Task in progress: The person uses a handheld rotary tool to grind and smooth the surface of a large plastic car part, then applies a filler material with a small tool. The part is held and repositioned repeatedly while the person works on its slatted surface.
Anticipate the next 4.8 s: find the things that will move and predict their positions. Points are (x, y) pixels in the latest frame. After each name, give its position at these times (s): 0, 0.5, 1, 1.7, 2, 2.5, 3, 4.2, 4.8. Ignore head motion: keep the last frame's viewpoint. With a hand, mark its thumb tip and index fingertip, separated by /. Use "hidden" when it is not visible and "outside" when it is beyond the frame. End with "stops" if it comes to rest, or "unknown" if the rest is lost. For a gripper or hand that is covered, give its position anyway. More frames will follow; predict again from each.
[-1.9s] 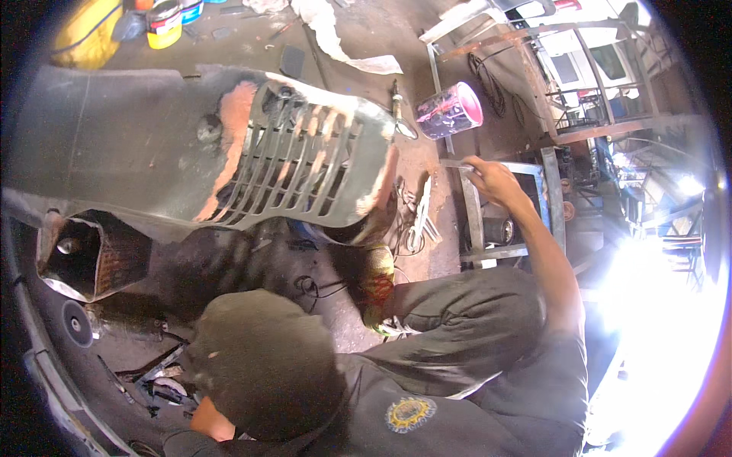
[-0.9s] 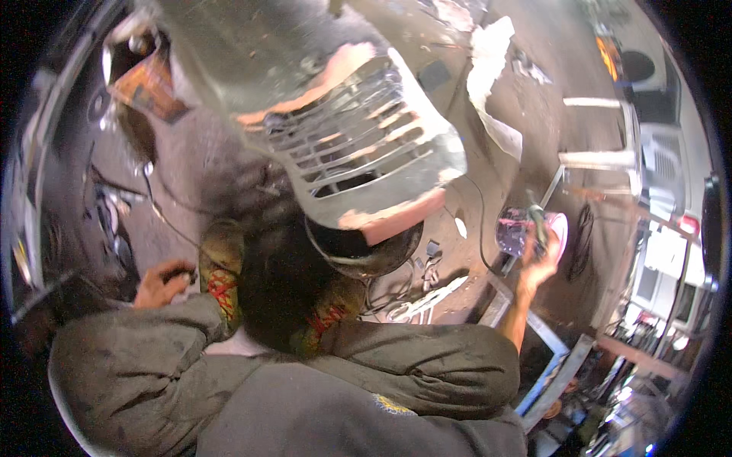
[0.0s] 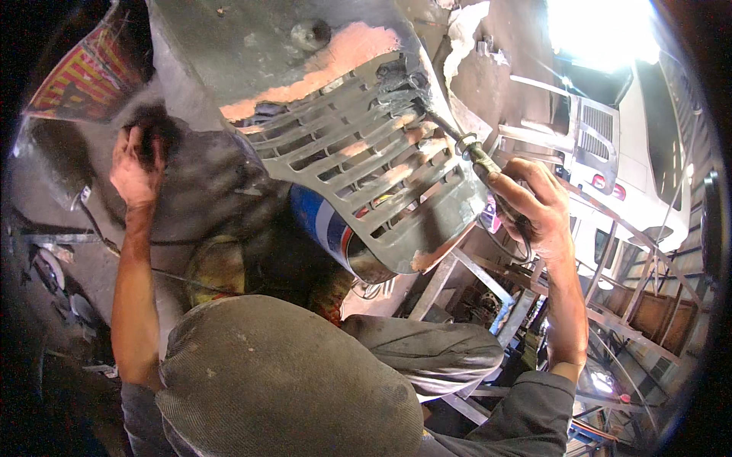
corded soldering-iron-style hand tool: (475, 151) (464, 142) (514, 156) (585, 250) (583, 198) (486, 130) (474, 122) (475, 122) (481, 130)
left hand: (153, 137)/(141, 123) (153, 136)/(142, 122) (150, 140)/(139, 125) (141, 138)/(126, 125) (144, 141)/(130, 128) (154, 139)/(141, 126) (154, 131)/(143, 121) (189, 173)/(184, 151) (309, 198)/(328, 192)
right hand: (504, 213)/(495, 177) (502, 207)/(489, 180) (545, 208)/(555, 192) (564, 249)/(566, 250) (566, 227)/(578, 208) (520, 159)/(505, 131) (523, 164)/(490, 127) (505, 156)/(474, 124) (517, 167)/(493, 132)

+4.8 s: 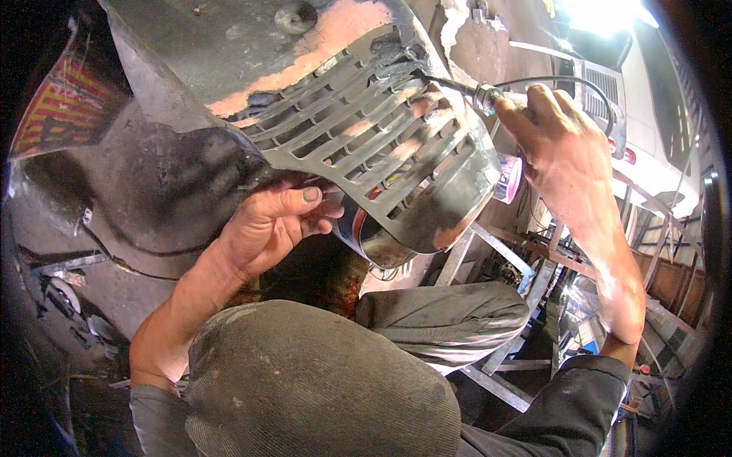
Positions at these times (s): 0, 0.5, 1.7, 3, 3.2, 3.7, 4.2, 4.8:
corded soldering-iron-style hand tool: (488, 98) (489, 85) (474, 85) (477, 76) (474, 72) (485, 74) (491, 74) (488, 67)
left hand: (311, 188)/(332, 179) (314, 168)/(337, 163) stops
right hand: (531, 135)/(501, 99) (533, 126)/(506, 92) (518, 121)/(488, 87) (524, 103)/(486, 75) (523, 95)/(486, 70) (531, 95)/(492, 71) (530, 104)/(501, 66) (523, 90)/(501, 64)

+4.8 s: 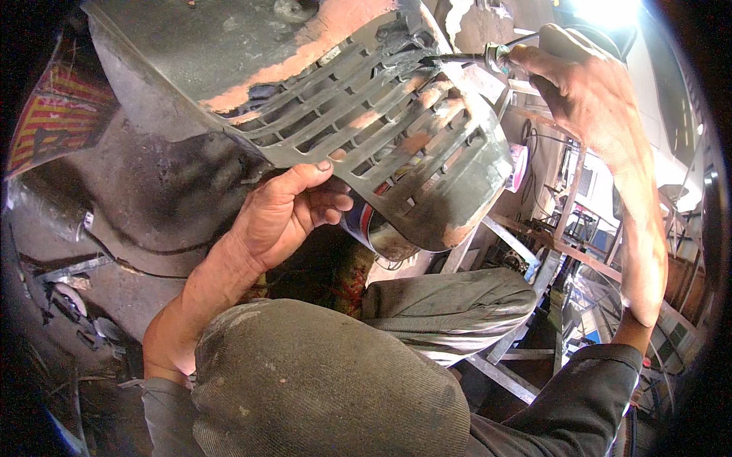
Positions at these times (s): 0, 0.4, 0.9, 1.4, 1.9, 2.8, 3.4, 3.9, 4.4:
corded soldering-iron-style hand tool: (499, 58) (505, 68) (517, 71) (527, 74) (515, 65) (496, 60) (490, 56) (478, 55) (481, 58)
large gray plastic car bumper with slatted grille: (303, 57) (304, 57) (346, 82) (322, 62) (303, 63) (300, 62) (298, 59) (290, 59) (290, 60)
left hand: (319, 165)/(340, 156) (321, 164)/(342, 156) (347, 158)/(363, 162) (336, 160)/(355, 159) (319, 162)/(342, 154) (319, 164)/(342, 156) (322, 164)/(343, 156) (314, 165)/(337, 157) (314, 164)/(336, 159)

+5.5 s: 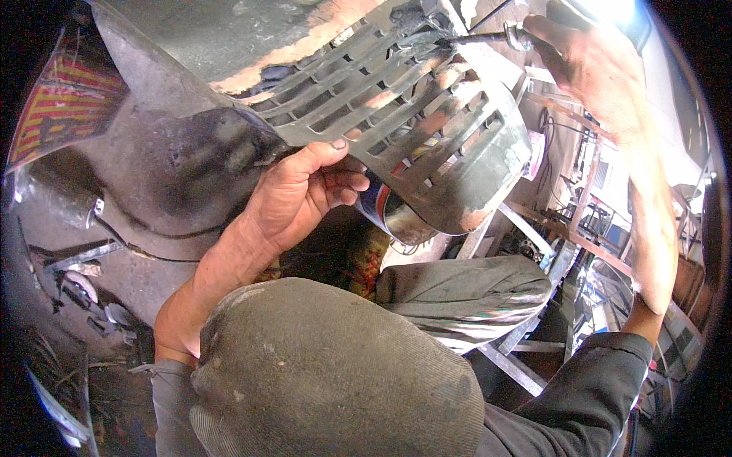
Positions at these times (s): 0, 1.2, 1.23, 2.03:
corded soldering-iron-style hand tool: (516, 35) (529, 40) (530, 41) (520, 48)
right hand: (547, 47)/(531, 26) (552, 52)/(549, 37) (551, 50)/(548, 35) (550, 64)/(539, 37)

